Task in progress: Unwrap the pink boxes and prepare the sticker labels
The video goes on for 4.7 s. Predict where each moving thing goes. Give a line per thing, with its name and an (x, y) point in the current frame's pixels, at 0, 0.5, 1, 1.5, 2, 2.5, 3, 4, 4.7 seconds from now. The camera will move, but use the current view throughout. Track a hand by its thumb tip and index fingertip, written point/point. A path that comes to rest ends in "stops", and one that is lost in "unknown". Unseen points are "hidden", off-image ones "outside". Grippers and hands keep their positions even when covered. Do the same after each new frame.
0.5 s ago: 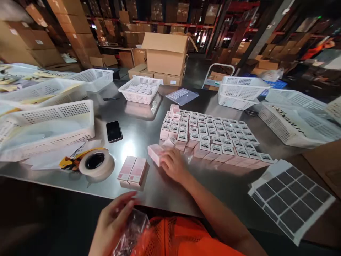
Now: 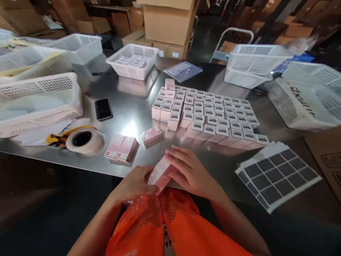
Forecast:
pink box: (162, 173) (162, 174) (157, 173) (153, 167) (161, 164) (170, 164) (177, 166) (137, 151) (134, 151)
pink box: (151, 137) (151, 137) (151, 137) (151, 137) (151, 137) (151, 137) (151, 137) (151, 137) (159, 140)
crumpled clear plastic wrap: (133, 199) (149, 197) (144, 194) (138, 189) (151, 180) (155, 180) (141, 179) (71, 185) (127, 205)
right hand: (171, 174)/(162, 165) (176, 174)/(177, 175) (187, 179)/(178, 183) (200, 170)/(191, 171) (178, 173)/(182, 173) (177, 171)/(179, 158) (185, 163)/(179, 154) (133, 164)/(132, 149) (161, 145)/(158, 135)

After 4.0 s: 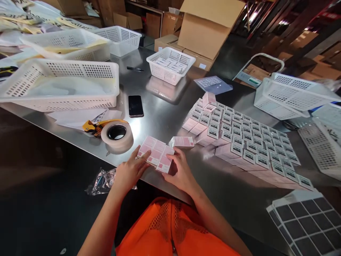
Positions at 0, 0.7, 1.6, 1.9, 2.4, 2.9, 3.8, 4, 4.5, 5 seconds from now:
pink box: (183, 143) (196, 155) (208, 196) (213, 202) (212, 195) (209, 200) (182, 172) (177, 166) (172, 162) (168, 159)
crumpled clear plastic wrap: (102, 182) (171, 228) (200, 224) (196, 222) (193, 222) (195, 213) (101, 193) (107, 177) (103, 176) (139, 203)
left hand: (146, 162)/(149, 151) (184, 198)/(176, 174) (209, 209)/(200, 181) (202, 195)/(195, 189) (197, 182)/(190, 195) (187, 176)/(183, 184) (146, 176)/(145, 157) (154, 170)/(154, 154) (150, 165)/(152, 154) (149, 181)/(147, 178)
right hand: (164, 174)/(166, 157) (198, 162)/(198, 151) (229, 209)/(228, 207) (250, 232)/(248, 235) (264, 221)/(275, 202) (237, 212)/(228, 217) (174, 182)/(183, 153) (169, 180)/(179, 149) (160, 174)/(169, 144) (203, 142)/(205, 133)

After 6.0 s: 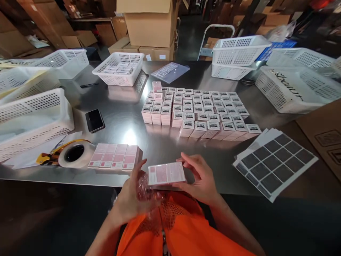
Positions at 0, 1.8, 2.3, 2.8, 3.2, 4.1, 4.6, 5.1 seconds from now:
pink box: (166, 174) (161, 175) (162, 178) (153, 158) (143, 157) stops
pink box: (186, 129) (186, 129) (186, 129) (186, 129) (186, 129) (186, 129) (185, 137) (158, 173)
crumpled clear plastic wrap: (145, 191) (145, 192) (143, 197) (90, 216) (77, 227) (76, 233) (121, 202) (161, 210)
left hand: (155, 189)/(149, 162) (137, 163)/(140, 173) (139, 177)/(128, 188) (85, 208)/(75, 220) (122, 199)/(129, 178) (121, 199)/(128, 190) (136, 202)/(140, 206) (162, 185)/(165, 182)
right hand: (174, 183)/(180, 155) (173, 182)/(172, 172) (171, 183)/(170, 169) (149, 174)/(148, 145) (132, 174)/(133, 144) (132, 169)/(133, 141) (190, 141)/(183, 134) (171, 177)/(171, 177)

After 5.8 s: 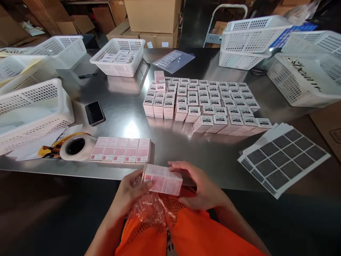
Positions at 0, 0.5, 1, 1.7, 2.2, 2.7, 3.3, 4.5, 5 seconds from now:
pink box: (163, 180) (158, 180) (157, 173) (169, 171) (150, 174) (140, 178) (146, 180) (156, 150) (152, 150)
crumpled clear plastic wrap: (148, 210) (149, 206) (149, 198) (160, 203) (137, 199) (135, 200) (131, 202) (125, 206) (94, 219)
left hand: (152, 180)/(155, 174) (147, 177)/(150, 176) (145, 170)/(146, 180) (160, 186)/(154, 198) (131, 181)/(127, 184) unknown
right hand: (179, 197)/(172, 169) (183, 194)/(182, 197) (184, 170)/(184, 168) (178, 158)/(179, 157) (167, 158)/(156, 167) (162, 163)/(158, 169) (157, 176)/(161, 161) (149, 165)/(150, 136) (140, 163)/(144, 131)

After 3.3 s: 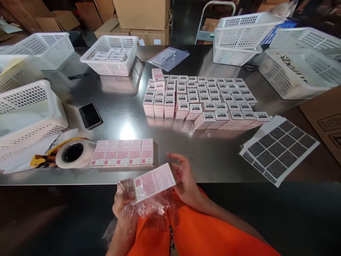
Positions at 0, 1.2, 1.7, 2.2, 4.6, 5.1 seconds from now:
pink box: (155, 182) (161, 150) (157, 150) hidden (159, 151) (159, 151)
crumpled clear plastic wrap: (141, 206) (133, 210) (100, 227) (65, 246) hidden hidden
left hand: (133, 191)/(128, 192) (125, 202)/(126, 198) unknown
right hand: (168, 177)/(168, 161) (154, 166)/(153, 136) (145, 165)/(147, 131) (22, 212)/outside (203, 149)/(208, 142) (213, 125)/(207, 111)

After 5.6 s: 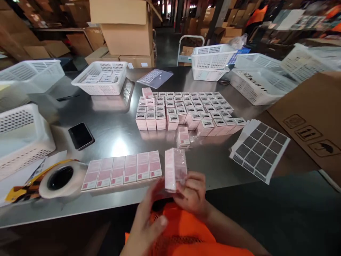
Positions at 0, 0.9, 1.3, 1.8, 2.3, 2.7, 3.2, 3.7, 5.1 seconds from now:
pink box: (175, 169) (168, 210) (164, 193) (161, 188) (163, 188) (186, 181) (169, 162) (165, 162) (165, 163)
pink box: (183, 137) (183, 137) (183, 137) (183, 137) (183, 137) (183, 137) (183, 137) (183, 137) (153, 202)
clear plastic wrapper: (178, 169) (177, 210) (184, 185) (179, 181) (161, 187) (152, 219) (121, 248) (118, 249) (148, 237)
left hand: (168, 204)/(162, 181) (161, 211)/(153, 194) (154, 190)/(151, 184) (144, 189)/(137, 176) (142, 191)/(140, 183) (124, 209)/(120, 231) (120, 230)/outside (123, 233)/(120, 254) (153, 214)/(149, 196)
right hand: (173, 186)/(174, 187) (198, 211)/(200, 217) (212, 172)/(205, 162) (194, 184)/(187, 183) (182, 195)/(178, 183) (193, 165)/(185, 162) (164, 183)/(162, 150) (159, 179)/(157, 148) (168, 195)/(168, 201)

